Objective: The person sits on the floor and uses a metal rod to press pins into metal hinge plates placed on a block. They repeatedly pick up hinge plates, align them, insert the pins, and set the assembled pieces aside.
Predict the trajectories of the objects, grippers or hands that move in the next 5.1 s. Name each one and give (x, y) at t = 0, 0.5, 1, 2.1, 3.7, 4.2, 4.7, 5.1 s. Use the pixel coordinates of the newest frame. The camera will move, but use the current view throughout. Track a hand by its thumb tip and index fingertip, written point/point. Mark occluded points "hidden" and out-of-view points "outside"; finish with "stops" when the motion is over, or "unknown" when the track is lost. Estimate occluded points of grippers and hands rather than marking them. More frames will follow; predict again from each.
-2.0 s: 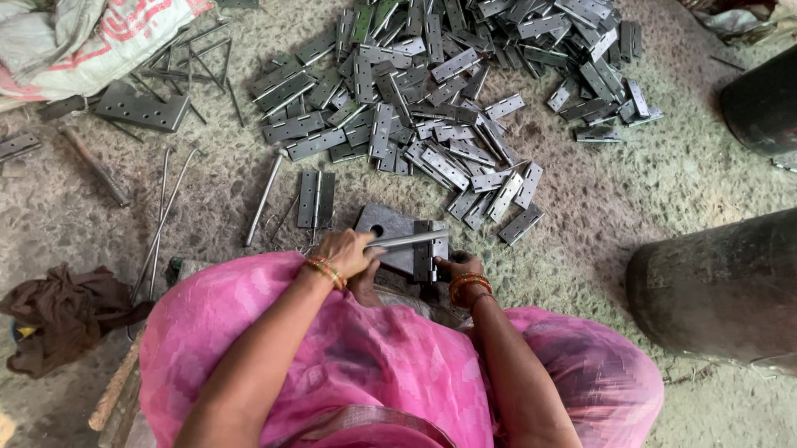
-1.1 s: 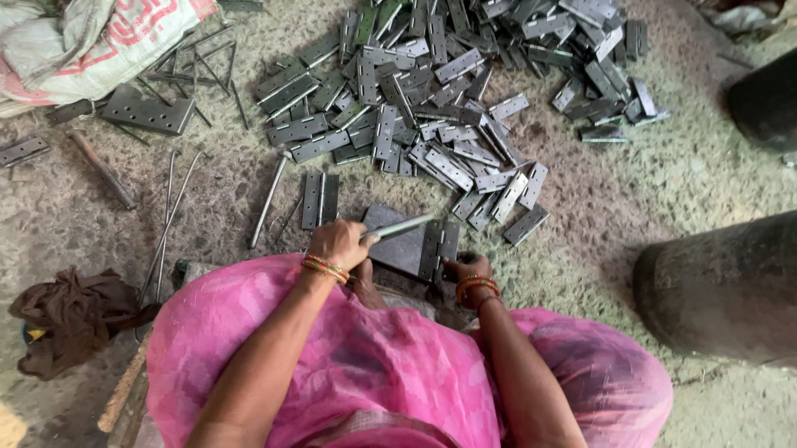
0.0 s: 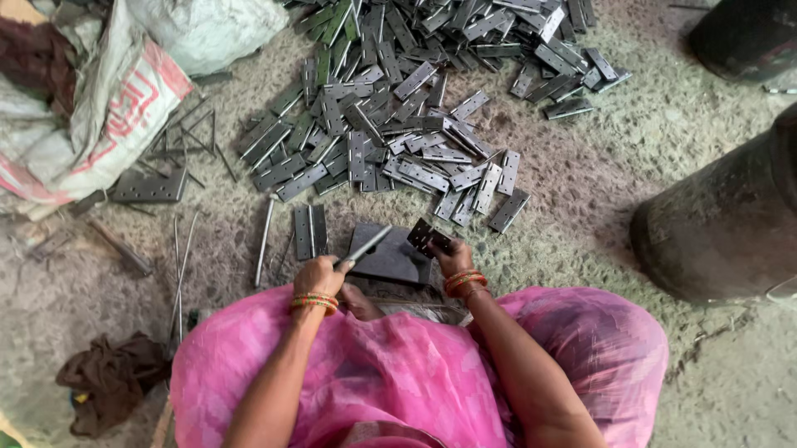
plain steel rod: (364, 249) (376, 183) (391, 174) (405, 231) (261, 260) (239, 266) (252, 259) (252, 259)
steel butt hinge: (430, 239) (421, 241) (419, 243) (420, 249) (461, 257) stops
left hand: (352, 259)/(336, 257) (370, 231)/(366, 207) (373, 219)/(369, 217) (388, 254)/(383, 244) (278, 280)/(277, 277) (294, 270)/(277, 263) (290, 259)/(286, 255) (289, 254)/(279, 250)
right hand: (430, 246)/(434, 243) (420, 249)/(422, 243) (420, 250)/(425, 244) (420, 255)/(425, 249) (470, 255)/(477, 246) (475, 225)/(478, 212) unknown

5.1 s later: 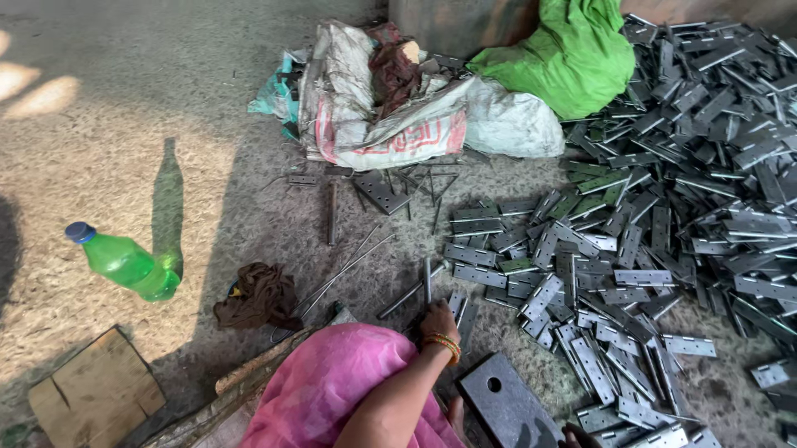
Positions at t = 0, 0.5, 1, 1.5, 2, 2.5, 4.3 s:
plain steel rod: (428, 286) (428, 286) (428, 286) (428, 286) (428, 286) (428, 286) (424, 309)
steel butt hinge: (457, 309) (453, 333) (533, 321) (472, 366) (509, 355) (483, 376) (560, 421)
left hand: (448, 319)/(444, 309) (454, 327)/(448, 323) (525, 315)/(527, 305) (470, 368)/(458, 366) (497, 365)/(492, 360) (482, 373)/(473, 362) (421, 329)/(417, 325)

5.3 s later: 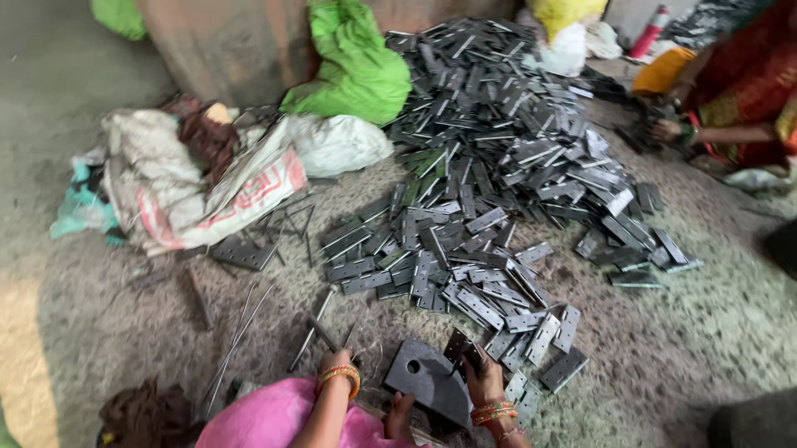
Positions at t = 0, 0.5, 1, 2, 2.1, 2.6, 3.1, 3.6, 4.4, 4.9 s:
plain steel rod: (326, 339) (361, 346) (365, 332) (370, 345) stops
long steel bolt with head: (311, 330) (311, 330) (311, 330) (311, 330) (328, 325) (363, 247) (473, 347) (437, 317) (360, 253) (448, 354)
steel butt hinge: (463, 352) (465, 353) (466, 344) (467, 359) (467, 359) (467, 355) (471, 358) (464, 356) (464, 360) (461, 369)
left hand: (349, 344)/(345, 350) (373, 353)/(378, 366) (368, 346)/(358, 355) (310, 354)/(296, 355) (321, 351)/(312, 355) (359, 305)/(368, 294) (441, 361)/(438, 347) (353, 244)/(362, 243) (360, 271)/(367, 292) (427, 380)/(421, 371)
right hand: (464, 359)/(465, 351) (462, 358)/(465, 346) (463, 350)/(464, 341) (468, 368)/(469, 360) (467, 367)/(468, 358) (466, 363)/(465, 348) (462, 361)/(462, 345) (463, 363)/(464, 352) (464, 368)/(465, 356) (463, 375)/(462, 360)

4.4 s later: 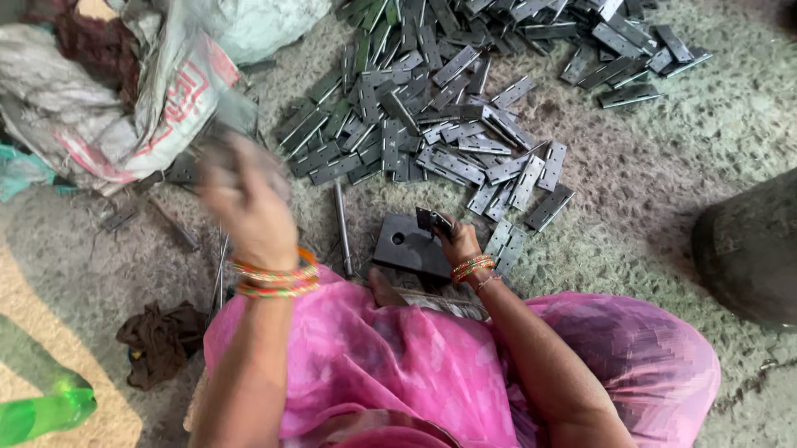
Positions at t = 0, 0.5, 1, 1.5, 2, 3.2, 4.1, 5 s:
long steel bolt with head: (230, 131) (409, 222) (90, 212) (381, 200) (420, 228) (317, 229) (332, 236) (332, 236)
steel butt hinge: (433, 223) (432, 232) (439, 233) (442, 233) (450, 234) (493, 259) stops
steel butt hinge: (549, 207) (549, 207) (549, 207) (549, 207) (549, 207) (542, 214) (539, 199) (523, 213)
left hand: (249, 155)/(271, 179) (393, 251)/(388, 243) (228, 226)/(228, 194) (372, 226)/(373, 227) (403, 246)/(396, 229) (337, 248)/(324, 249) (387, 229)/(391, 224) (400, 231)/(406, 229)
right hand: (436, 230)/(436, 218) (436, 236)/(434, 222) (439, 235)/(437, 224) (444, 235)/(442, 223) (445, 238)/(445, 227) (533, 229)/(550, 226) (534, 220)/(576, 217) (544, 214)/(543, 220)

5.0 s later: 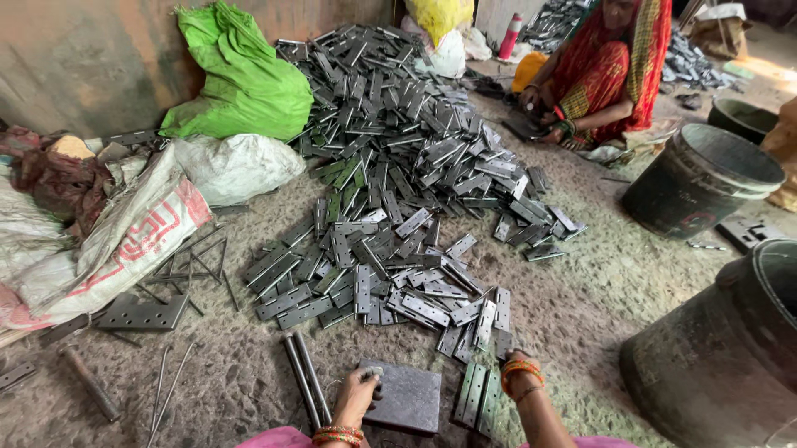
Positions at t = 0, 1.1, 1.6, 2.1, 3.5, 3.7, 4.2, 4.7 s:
steel butt hinge: (503, 345) (340, 340) (371, 369) (374, 327) (382, 357) (379, 330) (416, 396) (418, 391)
left hand: (377, 374)/(381, 372) (347, 352)/(340, 348) (359, 398)/(355, 386) (372, 359)/(364, 353) (384, 378)/(376, 372) (381, 361)/(372, 354) (407, 427)/(400, 415) (418, 410)/(403, 396)
right hand: (505, 343)/(505, 350) (466, 377)/(460, 364) (436, 400)/(431, 391) (426, 409)/(421, 400) (419, 412)/(411, 404) (420, 413)/(413, 404) (423, 392)/(420, 400) (421, 389)/(421, 383)

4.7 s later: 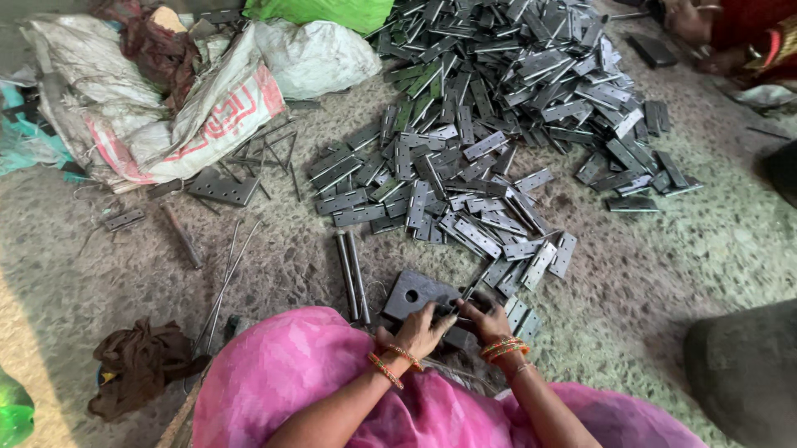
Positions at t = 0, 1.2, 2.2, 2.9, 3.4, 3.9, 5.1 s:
long steel bolt with head: (346, 275) (346, 275) (336, 283) (335, 266) (416, 285) (399, 229) (403, 270)
steel butt hinge: (458, 302) (475, 311) (446, 284) (428, 293) (436, 302) (443, 294) (441, 306)
left hand: (454, 318)/(443, 304) (471, 331)/(458, 320) (339, 312)/(328, 306) (336, 280)/(334, 289) (404, 297)/(398, 291) (389, 266)/(383, 262) (389, 292)/(381, 290)
right hand: (461, 302)/(462, 298) (483, 308)/(478, 296) (445, 297)/(451, 274) (439, 298)/(436, 282) (432, 308)/(430, 301) (455, 301)/(456, 291) (449, 318)/(464, 297)

